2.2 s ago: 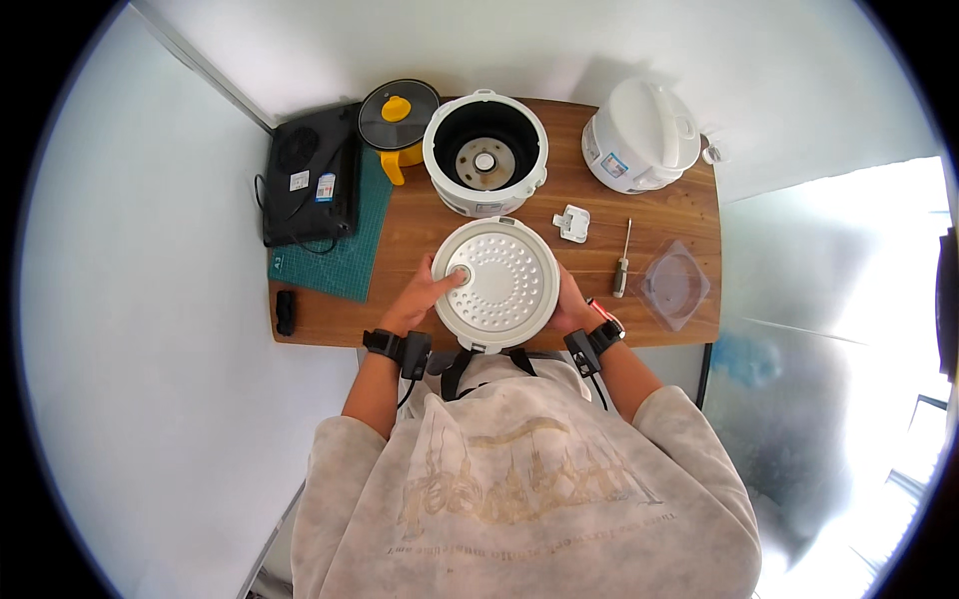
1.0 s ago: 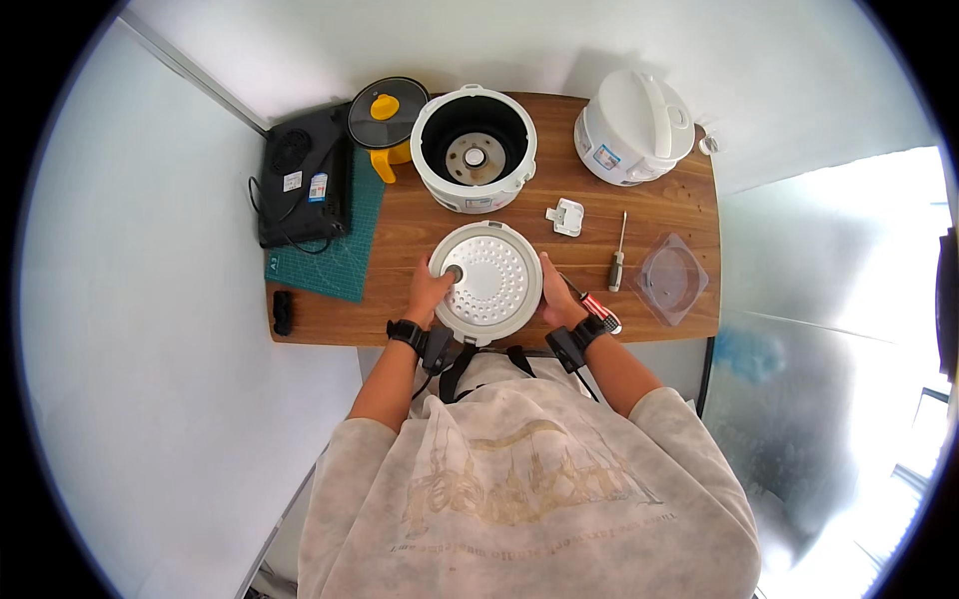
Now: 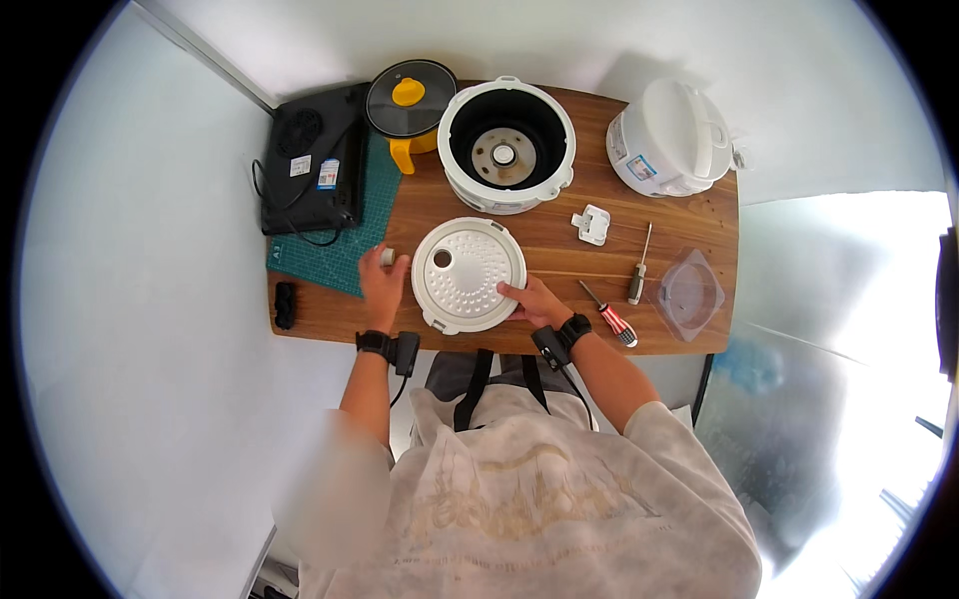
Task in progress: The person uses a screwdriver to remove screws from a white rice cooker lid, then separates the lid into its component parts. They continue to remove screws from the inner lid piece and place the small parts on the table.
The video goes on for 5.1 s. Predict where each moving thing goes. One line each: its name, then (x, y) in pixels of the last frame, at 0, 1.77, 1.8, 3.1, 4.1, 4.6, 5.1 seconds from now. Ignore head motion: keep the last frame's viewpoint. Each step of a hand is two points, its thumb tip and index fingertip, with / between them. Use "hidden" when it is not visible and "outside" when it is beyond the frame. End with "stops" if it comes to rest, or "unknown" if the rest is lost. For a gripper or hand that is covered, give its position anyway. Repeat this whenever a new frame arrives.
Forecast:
round dimpled inner lid plate: (469, 276) (439, 264) stops
white steam valve cap: (385, 258) (527, 310) (528, 311) (506, 288) (507, 326) (508, 310) (515, 298)
white steam valve insert: hidden (537, 318) (539, 318) (512, 284) (514, 332) (518, 313) (522, 293)
left hand: (403, 259)/(382, 246) (538, 319)/(538, 304) (539, 317)/(538, 302) (505, 286)/(514, 279) (509, 328)/(511, 319) (514, 310)/(520, 300) (516, 287)/(524, 291)
right hand: (498, 284)/(498, 275) (581, 336)/(586, 336) (582, 334)/(587, 335) (530, 366)/(536, 363) (501, 381)/(495, 377) (498, 336)/(494, 329) (574, 359)/(572, 345)

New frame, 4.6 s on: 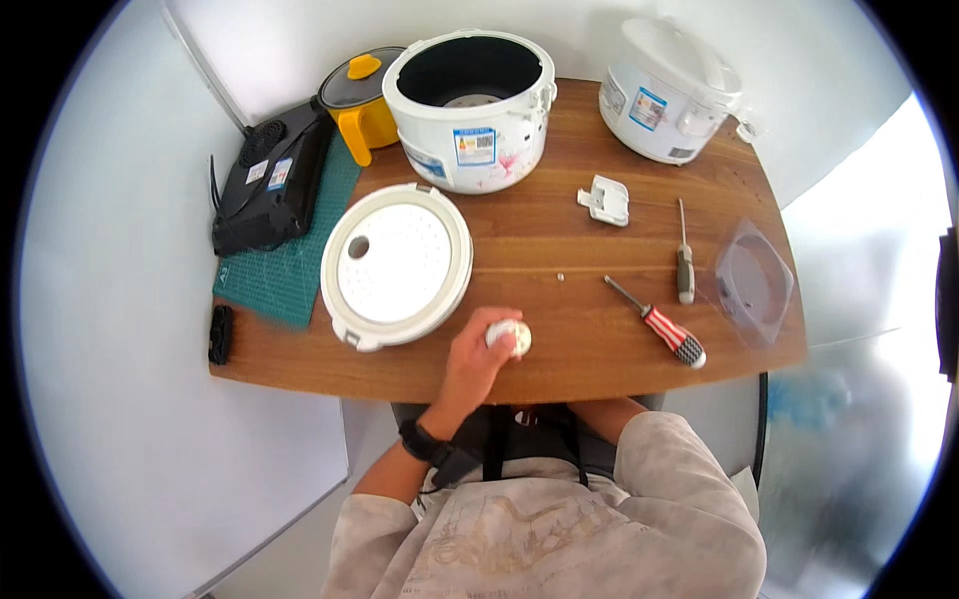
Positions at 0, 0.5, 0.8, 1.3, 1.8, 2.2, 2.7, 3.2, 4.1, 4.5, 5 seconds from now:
white steam valve cap: (501, 335) (510, 317) (503, 297) (546, 252) (546, 239) (542, 250) (540, 246) (547, 248) (546, 247) (559, 242) (559, 247)
white steam valve insert: (517, 340) (521, 311) (514, 290) (557, 252) (559, 238) (562, 249) (586, 245) (582, 253) stops
stars-and-stripes screwdriver: (662, 326) (662, 326) (659, 324) (581, 246) (591, 232) stops
left hand: (510, 333)/(518, 319) (508, 293)/(523, 306) (500, 277)/(517, 282) (537, 232)/(555, 243) (529, 211)/(557, 235) (527, 221)/(551, 250) (526, 220)/(553, 236) (529, 231)/(559, 228) (549, 259)/(540, 242) (556, 262)/(546, 237) (450, 316)/(446, 298)
right hand: (507, 414)/(503, 407) (613, 411)/(608, 389) (674, 337)/(675, 322) (603, 261)/(594, 249) (560, 249)/(556, 215) (555, 268)/(560, 234) (586, 260)/(589, 230) (588, 263)/(596, 256) (614, 230)/(617, 227) (607, 229)/(611, 228) (659, 267)/(660, 265)

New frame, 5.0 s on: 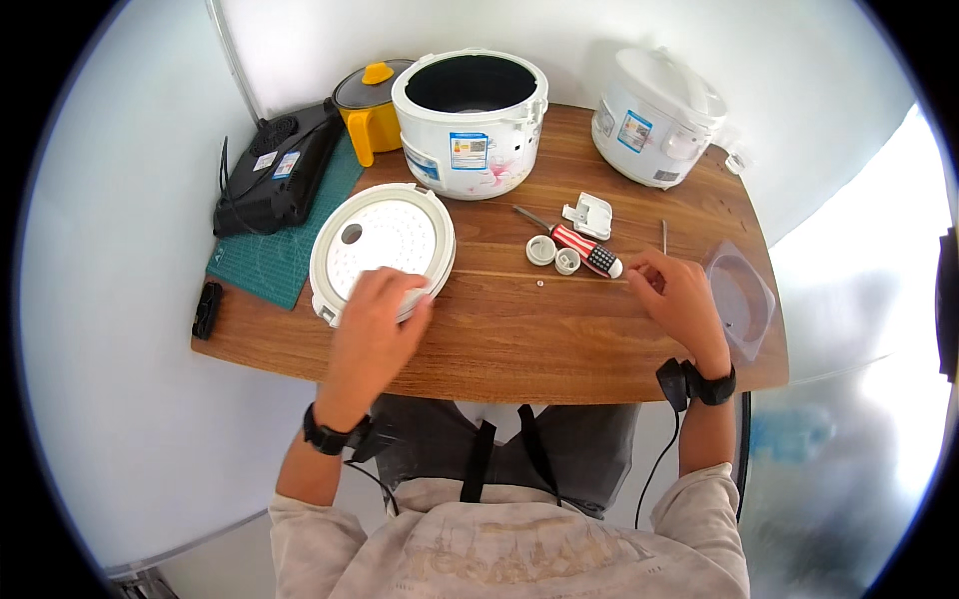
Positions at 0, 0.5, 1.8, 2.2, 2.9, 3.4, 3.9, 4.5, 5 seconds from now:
round dimpled inner lid plate: (382, 252) (386, 260) (387, 290) (396, 298) (405, 292) stops
grey-handled screwdriver: (664, 240) (664, 240) (687, 272) (647, 323) (568, 362) stops
left hand: (426, 304)/(423, 287) (420, 334)/(421, 308) (412, 352)/(406, 343) (342, 289)/(321, 249) (371, 291)/(352, 257) (371, 291)/(351, 256) (371, 292)/(352, 256) (368, 291)/(352, 258) (372, 293)/(337, 247)
right hand: (634, 273)/(636, 272) (677, 324)/(679, 322) (701, 295)/(707, 272) (656, 339)/(666, 325) (579, 372)/(592, 365) (579, 369)/(591, 366) (581, 367)/(589, 371) (579, 368)/(584, 374) (579, 376)/(599, 379)

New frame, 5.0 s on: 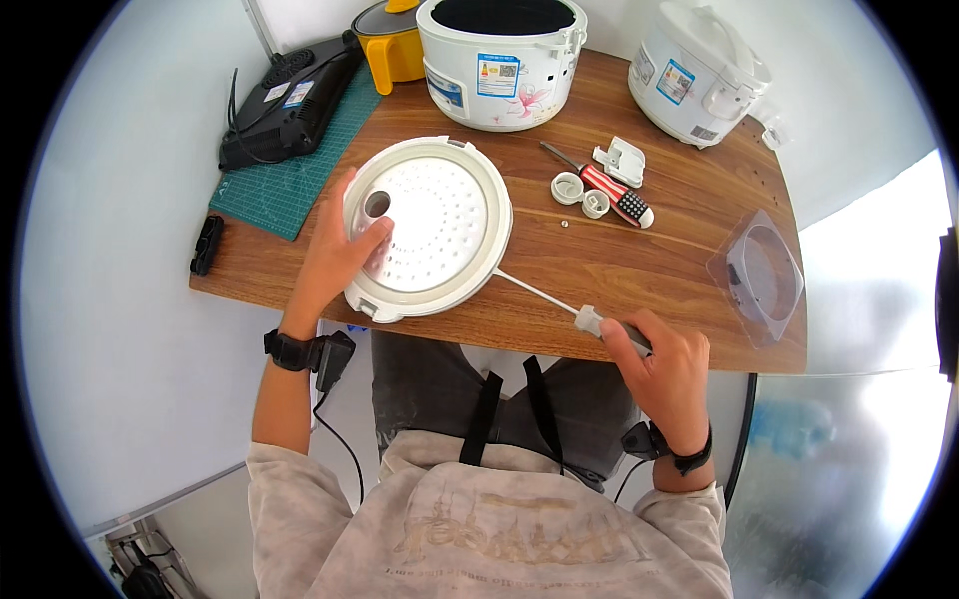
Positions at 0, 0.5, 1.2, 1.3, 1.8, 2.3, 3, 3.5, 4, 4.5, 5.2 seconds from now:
round dimpled inner lid plate: (426, 226) (431, 225) (423, 223) (424, 223) (421, 224) (410, 217) (388, 195) (280, 180) (274, 254) (308, 295) (434, 332)
white outer lid shell: hidden hidden (488, 238) (488, 238) (488, 238) (488, 238) (488, 238) (488, 238) (488, 238) (356, 185) (344, 176)
grey-handled screwdriver: (589, 320) (598, 285) (583, 301) (579, 311) (573, 313) (565, 314) (552, 328) (522, 339) (487, 287) (432, 238) (502, 211)
left hand: (384, 222)/(350, 173) (391, 223)/(358, 178) (386, 221)/(366, 192) (385, 220)/(367, 191) (351, 198)/(352, 185) (445, 296)/(443, 247) (361, 235)/(364, 220) (184, 222)/(202, 200) (169, 300)/(191, 276) (203, 318)/(225, 300) (329, 283)/(356, 279)
right hand: (603, 328)/(624, 335) (599, 297)/(602, 272) (581, 321)/(582, 288) (575, 328)/(576, 295) (569, 323)/(563, 304) (558, 324)/(551, 307) (547, 337)/(543, 325) (517, 352)/(515, 329) (484, 295)/(483, 280) (420, 232)/(425, 233) (499, 201)/(491, 206)

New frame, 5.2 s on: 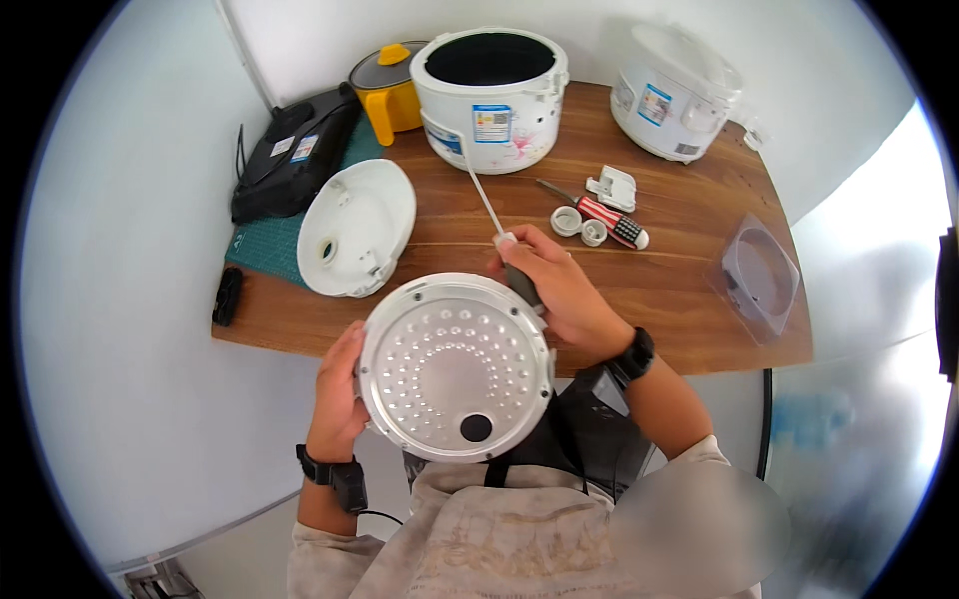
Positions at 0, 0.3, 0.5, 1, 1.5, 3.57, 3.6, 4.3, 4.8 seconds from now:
round dimpled inner lid plate: (456, 367) (515, 365) (508, 358) (494, 334) (538, 320) (547, 325) stops
grey-handled screwdriver: (508, 250) (612, 286) (632, 307) (625, 291) (661, 287) (682, 328) (683, 328) (645, 198) (559, 187)
left hand: (355, 328)/(379, 323) (443, 299)/(463, 303) (441, 297)/(461, 300) (433, 300)/(433, 280) (481, 289)/(477, 269) (527, 215)/(528, 205) (527, 216)/(529, 205) (525, 283)/(526, 256) (528, 278)/(527, 255)
right hand: (505, 241)/(498, 246) (608, 294)/(601, 281) (627, 316)/(629, 296) (626, 298)/(623, 279) (661, 296)/(657, 275) (684, 331)/(675, 313) (685, 332)/(676, 314) (658, 196)/(672, 165) (567, 192)/(562, 156)

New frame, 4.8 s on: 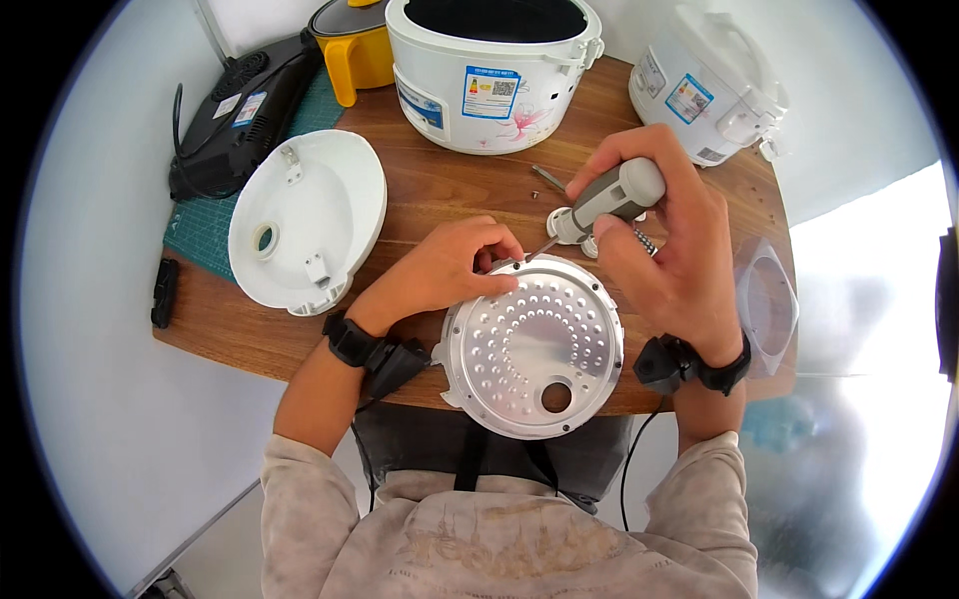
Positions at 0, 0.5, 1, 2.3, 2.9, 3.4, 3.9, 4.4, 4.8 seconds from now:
grey-handled screwdriver: (587, 211) (577, 211) (592, 212) (580, 213) (573, 210) (566, 199) (573, 206) (553, 224) (567, 203)
right hand: (596, 219)/(601, 167) (605, 232)/(577, 183) (606, 228)/(594, 180) (605, 227)/(581, 180) (539, 247)/(564, 195) (534, 216)/(572, 150) (553, 224)/(574, 161) (544, 257)/(523, 176) (565, 226)/(557, 161)

